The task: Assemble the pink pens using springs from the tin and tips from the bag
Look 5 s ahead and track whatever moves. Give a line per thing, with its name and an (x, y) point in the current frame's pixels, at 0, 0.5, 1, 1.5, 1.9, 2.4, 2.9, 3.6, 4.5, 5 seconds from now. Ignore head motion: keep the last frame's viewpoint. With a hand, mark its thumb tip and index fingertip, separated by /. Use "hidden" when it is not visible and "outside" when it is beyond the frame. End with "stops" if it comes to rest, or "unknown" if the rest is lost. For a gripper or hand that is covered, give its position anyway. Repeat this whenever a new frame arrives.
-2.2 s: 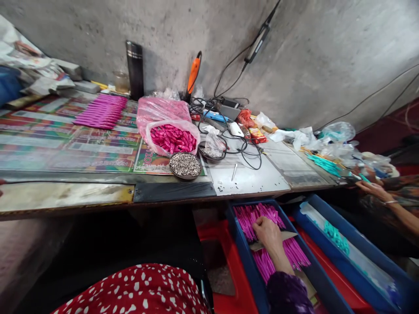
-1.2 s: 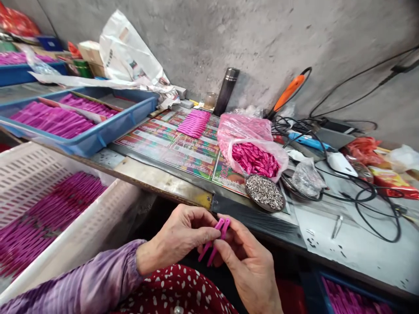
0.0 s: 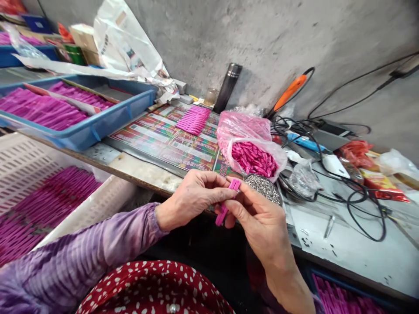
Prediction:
pink pen barrel piece: (226, 200) (234, 171) (215, 213) (229, 204) (217, 204) (211, 200) (207, 202) (209, 225) (205, 232) (205, 233)
pink pen barrel piece: (228, 202) (237, 173) (218, 216) (232, 205) (219, 206) (212, 202) (209, 204) (211, 228) (207, 235) (207, 236)
shiny pink pen tip: hidden hidden hidden hidden hidden hidden (255, 183) (233, 225) (225, 232) (222, 233)
left hand: (242, 192)/(233, 197) (260, 159)/(243, 166) (239, 209)/(226, 211) (235, 213)/(232, 215) (221, 206)/(224, 208) (212, 201)/(216, 205) (211, 204)/(217, 205) (212, 229)/(219, 229) (207, 232)/(214, 234) (205, 235)/(211, 237)
right hand: (226, 197)/(222, 182) (233, 166)/(229, 163) (229, 197)/(224, 195) (234, 200)/(231, 205) (259, 180)/(254, 183) (259, 169)/(258, 172) (258, 185)/(254, 182) (242, 225)/(232, 219) (232, 231)/(223, 226) (228, 232)/(221, 228)

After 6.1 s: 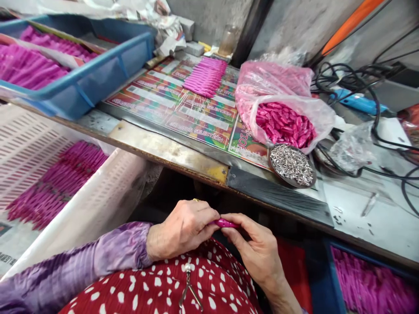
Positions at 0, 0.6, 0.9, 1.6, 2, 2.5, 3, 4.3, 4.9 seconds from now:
shiny pink pen tip: (225, 223) (225, 222) (235, 211) (235, 196) (235, 200) (233, 209) (228, 209) (242, 200) (236, 200)
left hand: (219, 223)/(217, 223) (218, 221)/(218, 222) (221, 209)/(225, 211) (224, 193)/(227, 196) (222, 200)/(225, 203) (225, 206)/(224, 211) (221, 206)/(218, 214) (228, 198)/(232, 201) (223, 197)/(227, 200)
right hand: (223, 224)/(219, 221) (222, 224)/(219, 221) (253, 211)/(250, 201) (292, 182)/(285, 177) (292, 181)/(287, 186) (242, 204)/(239, 212) (235, 209)/(228, 209) (292, 181)/(288, 176) (286, 178)/(281, 173)

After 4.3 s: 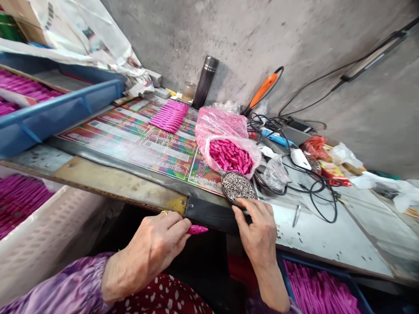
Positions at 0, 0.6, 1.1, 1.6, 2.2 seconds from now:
shiny pink pen tip: (198, 229) (194, 231) (192, 232) (193, 233) (188, 239)
left hand: (185, 230)/(190, 232) (182, 229)/(186, 232) (180, 231)/(185, 233) (180, 234)/(184, 236) (182, 239)/(184, 243)
right hand: (237, 205)/(236, 201) (234, 202)/(231, 197) (235, 201)/(230, 199) (234, 200)/(231, 202) (196, 236)/(191, 242)

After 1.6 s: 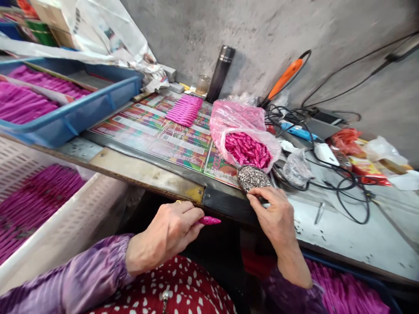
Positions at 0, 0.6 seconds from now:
right hand: (251, 193)/(247, 195) (214, 223)/(210, 228)

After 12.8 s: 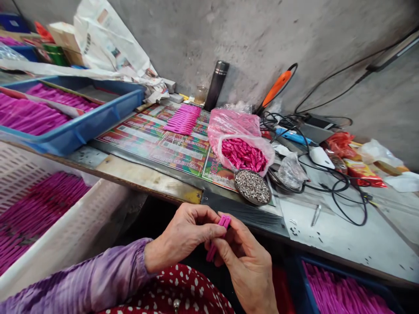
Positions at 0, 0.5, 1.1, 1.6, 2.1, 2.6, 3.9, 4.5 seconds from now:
pink pen barrel piece: (216, 237) (213, 238) (217, 225) (236, 175) (235, 171) (222, 193) (232, 173) (221, 192)
pink pen barrel piece: (220, 239) (216, 239) (220, 226) (240, 176) (238, 173) (225, 194) (236, 174) (224, 195)
left hand: (230, 229)/(222, 233) (225, 228)/(218, 232) (233, 215)/(222, 220) (256, 165)/(243, 169) (254, 167)/(241, 170) (236, 190)/(230, 190) (252, 164)/(240, 168) (237, 192)/(230, 191)
right hand: (214, 234)/(214, 218) (211, 235)/(211, 216) (215, 221)/(214, 203) (231, 172)/(231, 164) (230, 172)/(232, 160) (220, 192)/(223, 178) (227, 169)/(229, 161) (219, 193)/(222, 179)

